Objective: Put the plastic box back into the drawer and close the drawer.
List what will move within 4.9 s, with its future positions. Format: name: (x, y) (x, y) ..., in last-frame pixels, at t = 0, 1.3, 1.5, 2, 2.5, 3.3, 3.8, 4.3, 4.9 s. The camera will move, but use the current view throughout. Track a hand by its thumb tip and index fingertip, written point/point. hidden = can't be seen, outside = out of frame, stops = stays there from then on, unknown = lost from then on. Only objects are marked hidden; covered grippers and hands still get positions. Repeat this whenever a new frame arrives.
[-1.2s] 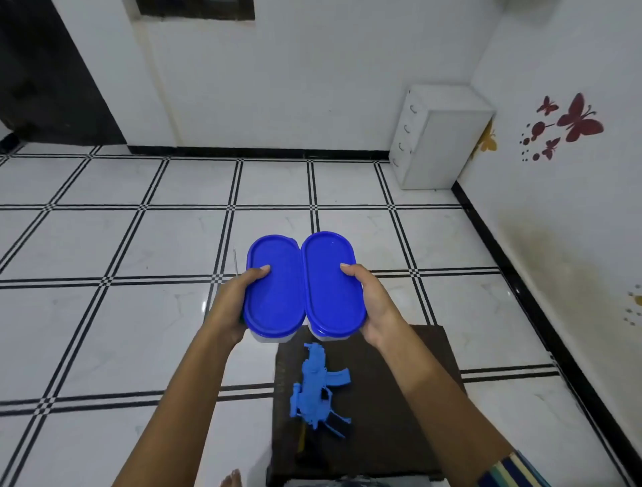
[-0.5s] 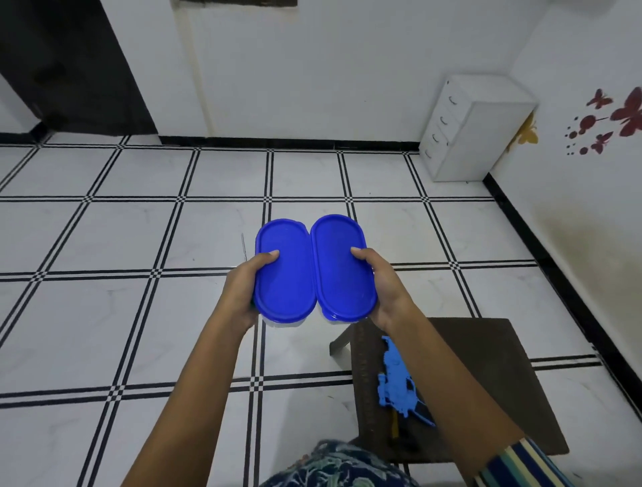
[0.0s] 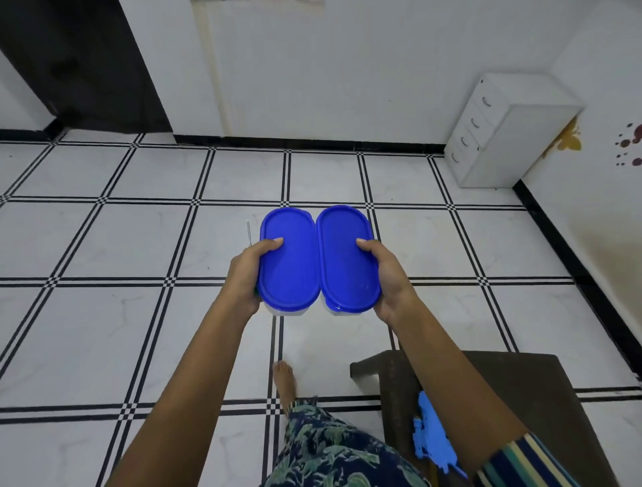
oval plastic box with blue lid: (289, 260) (277, 58) (302, 50) (353, 27) (406, 16) (463, 46) (467, 74) (470, 69) (472, 75)
oval plastic box with blue lid: (348, 259) (305, 73) (327, 67) (372, 40) (418, 29) (473, 54) (477, 81) (477, 91) (473, 101)
thin screwdriver with green handle: (250, 241) (265, 44) (293, 38) (347, 17) (405, 9) (463, 40) (467, 69) (470, 63) (471, 69)
left hand: (286, 242)/(285, 244) (278, 45)/(279, 59) (303, 42)/(305, 52) (356, 18)/(357, 30) (410, 11)/(411, 21) (467, 43)/(467, 49) (471, 71)/(470, 78) (472, 67)/(474, 71) (475, 71)/(475, 77)
right hand: (355, 245)/(350, 246) (304, 53)/(310, 71) (328, 49)/(331, 66) (377, 26)/(374, 37) (422, 18)/(421, 26) (479, 45)/(476, 54) (483, 74)/(480, 82) (482, 82)/(485, 93) (477, 92)/(482, 103)

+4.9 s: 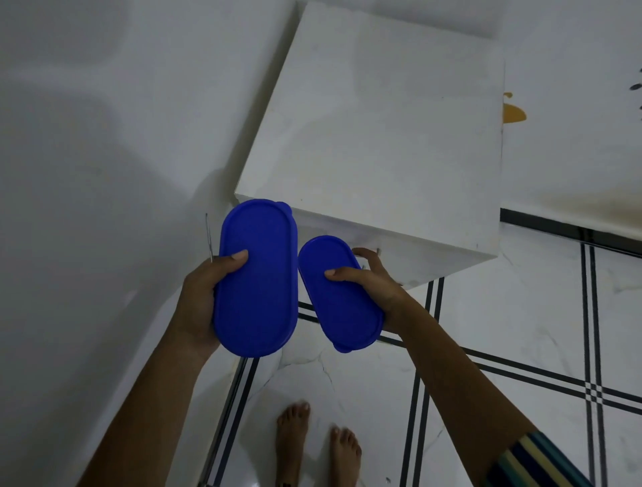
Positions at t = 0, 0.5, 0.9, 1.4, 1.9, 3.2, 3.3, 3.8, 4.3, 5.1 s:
oval plastic box with blue lid: (257, 278) (264, 300) (275, 313) (292, 273) (320, 270) (331, 266) (331, 266) (331, 266) (331, 266) hidden
oval plastic box with blue lid: (340, 293) (343, 343) (359, 402) (403, 318) (396, 284) (395, 271) (395, 271) (395, 271) (395, 271) hidden
thin screwdriver with green handle: (211, 251) (217, 274) (228, 286) (248, 243) hidden (290, 255) (288, 255) (286, 251) (284, 262) hidden
white drawer with metal handle: (361, 239) (352, 270) (350, 296) (353, 319) (353, 319) (353, 319) (353, 319) (353, 319) (351, 314) (355, 231)
left hand: (245, 257)/(259, 248) (252, 281)/(263, 270) (263, 293)/(274, 280) (287, 252)/(294, 243) (322, 252)/(321, 254) (288, 259)/(284, 278) (285, 261)/(283, 279) (292, 260)/(281, 268) (319, 301)/(308, 266) (318, 219)/(319, 202)
right hand: (326, 276)/(346, 255) (325, 323)/(339, 299) (344, 379)/(350, 336) (408, 301)/(385, 298) (407, 269)/(404, 273) (375, 293)/(396, 271) (367, 297)/(387, 274) (363, 297)/(387, 274) (339, 308)/(375, 270) (360, 228)/(383, 195)

